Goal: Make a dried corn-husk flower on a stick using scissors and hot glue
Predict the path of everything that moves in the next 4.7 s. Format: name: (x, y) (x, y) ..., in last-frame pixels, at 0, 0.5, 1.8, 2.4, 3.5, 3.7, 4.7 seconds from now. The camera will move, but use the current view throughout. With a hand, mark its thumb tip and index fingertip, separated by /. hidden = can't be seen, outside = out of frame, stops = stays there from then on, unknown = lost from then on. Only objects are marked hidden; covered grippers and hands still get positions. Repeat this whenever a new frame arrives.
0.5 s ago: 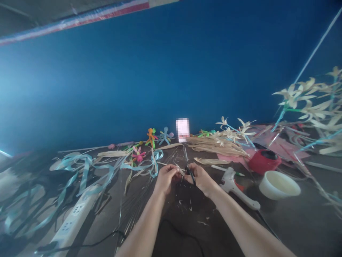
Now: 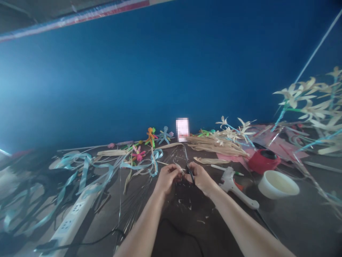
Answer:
black-handled scissors: (189, 167) hidden (183, 177) stops
long thin corn-husk strip: (170, 166) (178, 168) stops
small corn-husk petal: (180, 170) (173, 168) (174, 169) (173, 169) (174, 168) stops
left hand: (181, 169)/(181, 171) (172, 164)/(173, 165) (173, 163)/(173, 167) (173, 163)/(174, 166) (173, 164)/(173, 168) (173, 165)/(172, 167) (170, 164)/(169, 164)

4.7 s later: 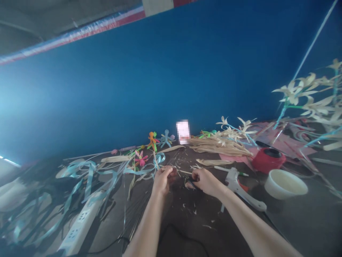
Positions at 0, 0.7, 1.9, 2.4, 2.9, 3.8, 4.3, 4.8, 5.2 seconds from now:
black-handled scissors: (187, 178) (187, 179) (188, 179) (188, 179) (191, 177) (177, 196) (178, 201) stops
long thin corn-husk strip: (182, 171) (182, 171) (182, 171) (182, 171) (180, 171) (183, 171) (177, 169) (186, 157) (176, 159)
small corn-husk petal: (175, 170) (173, 167) (172, 167) (171, 167) (169, 166) (172, 166) (174, 166) (181, 167) (182, 171)
left hand: (173, 168)/(172, 168) (172, 167)/(171, 167) (172, 167)/(172, 169) (172, 167)/(173, 169) (170, 167)/(171, 169) (169, 165)/(168, 164) (169, 166)/(173, 166) (177, 169)/(180, 168) (182, 172)/(185, 173)
right hand: (188, 185)/(196, 183) (189, 185)/(197, 183) (189, 184)/(197, 182) (190, 185)/(197, 183) (189, 181)/(196, 182) (186, 206)/(184, 199) (192, 175)/(190, 176) (189, 171)/(190, 173) (187, 170)/(189, 177)

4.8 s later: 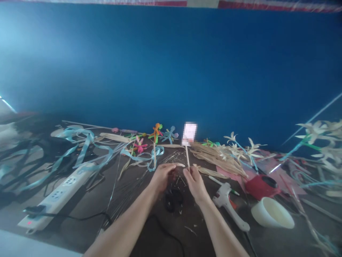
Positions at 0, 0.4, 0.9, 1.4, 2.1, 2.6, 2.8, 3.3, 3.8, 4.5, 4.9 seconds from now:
long thin corn-husk strip: (188, 157) (177, 155) (173, 160) (176, 161) (188, 158) (175, 161) (182, 157) (180, 169) (170, 162) (171, 163) (179, 171)
small corn-husk petal: (180, 165) (181, 169) hidden hidden (184, 165) (185, 172) (186, 172) (173, 154) (186, 168) (179, 167) (167, 156)
left hand: (176, 166)/(179, 165) (181, 170)/(183, 171) (182, 173)/(182, 176) (184, 176)/(184, 178) (181, 169)/(180, 173) (183, 174)/(183, 177) (181, 173)/(180, 175) (171, 160)/(171, 162) (184, 174)/(183, 174) (179, 167)/(179, 171) (168, 158)/(168, 159)
right hand: (187, 171)/(187, 173) (186, 169)/(184, 177) (184, 171)/(184, 180) (186, 172)/(187, 184) (197, 165)/(193, 172) (186, 171)/(190, 180) (194, 167)/(196, 176) (188, 175)/(183, 169) (186, 172)/(185, 174) (185, 173)/(184, 176) (170, 200)/(175, 191)

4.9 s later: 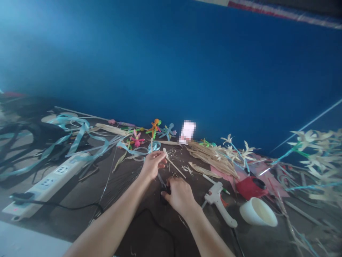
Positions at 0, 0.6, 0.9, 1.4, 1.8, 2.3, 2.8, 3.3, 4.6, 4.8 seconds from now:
black-handled scissors: (165, 186) (178, 169) (177, 172) (177, 170) (178, 170) (177, 170) (177, 170) (178, 172) (180, 174) (181, 176)
long thin corn-husk strip: (176, 167) (171, 162) (171, 162) (171, 162) (171, 161) (172, 161) (172, 162) (172, 164) (170, 161) (170, 161)
small corn-husk petal: (165, 152) (163, 151) (166, 154) (166, 153) (166, 153) (166, 153) (166, 154) (167, 156) (169, 160) (169, 161)
left hand: (166, 154)/(165, 155) (164, 153)/(164, 156) (166, 154)/(165, 157) (166, 155)/(165, 157) (167, 155)/(166, 157) (167, 156)/(166, 157) (167, 156)/(167, 157) (167, 155)/(167, 159) (168, 158)/(168, 161) (169, 160)/(168, 162)
right hand: (164, 195)/(170, 187) (180, 177)/(181, 176) (176, 178)/(179, 175) (177, 178)/(179, 176) (177, 178)/(180, 176) (178, 178)/(180, 177) (178, 177)/(180, 178) (177, 178)/(181, 179) (177, 177)/(182, 181) (178, 178)/(183, 182)

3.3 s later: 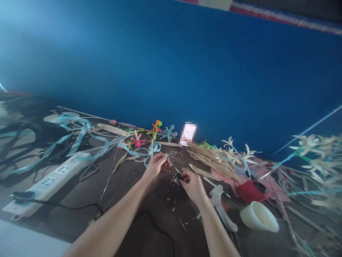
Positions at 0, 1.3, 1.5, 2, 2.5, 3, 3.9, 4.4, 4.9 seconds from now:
black-handled scissors: (178, 173) (180, 176) (181, 178) (182, 178) stops
small corn-husk petal: (167, 157) (169, 161) (169, 162) (168, 163) (168, 164) (168, 163) (168, 163) (167, 162) (168, 160)
left hand: (167, 157)/(167, 160) (168, 160)/(168, 162) (169, 161)/(168, 163) (168, 164)/(168, 166) (168, 164)/(168, 166) (168, 165)/(168, 165) (169, 163)/(167, 164) stops

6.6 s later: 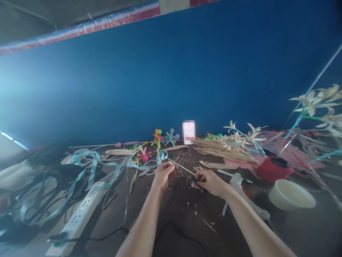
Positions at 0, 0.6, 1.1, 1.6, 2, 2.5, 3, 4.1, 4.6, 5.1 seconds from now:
black-handled scissors: (193, 181) (193, 181) (193, 181) (193, 180) (193, 180) (194, 181) (194, 180) (198, 167) (201, 166) (189, 186)
small corn-husk petal: (172, 164) (172, 164) (173, 165) (175, 166) (176, 166) (177, 168) (180, 171) (190, 176) (195, 178) hidden
left hand: (175, 166)/(174, 169) (175, 166)/(174, 170) (174, 166)/(175, 168) (175, 166)/(176, 168) (176, 167)/(177, 170) (176, 168)/(177, 171) (178, 170)/(178, 173) (186, 176)/(186, 178) (194, 185)/(192, 185) (167, 161)/(167, 160)
right hand: (192, 186)/(199, 184) (192, 185)/(199, 184) (194, 185)/(200, 182) (194, 184)/(200, 182) (194, 185)/(199, 182) (194, 184)/(200, 182) (193, 185)/(200, 183) (194, 175)/(199, 172) (196, 173)/(201, 170) (190, 191)/(192, 187)

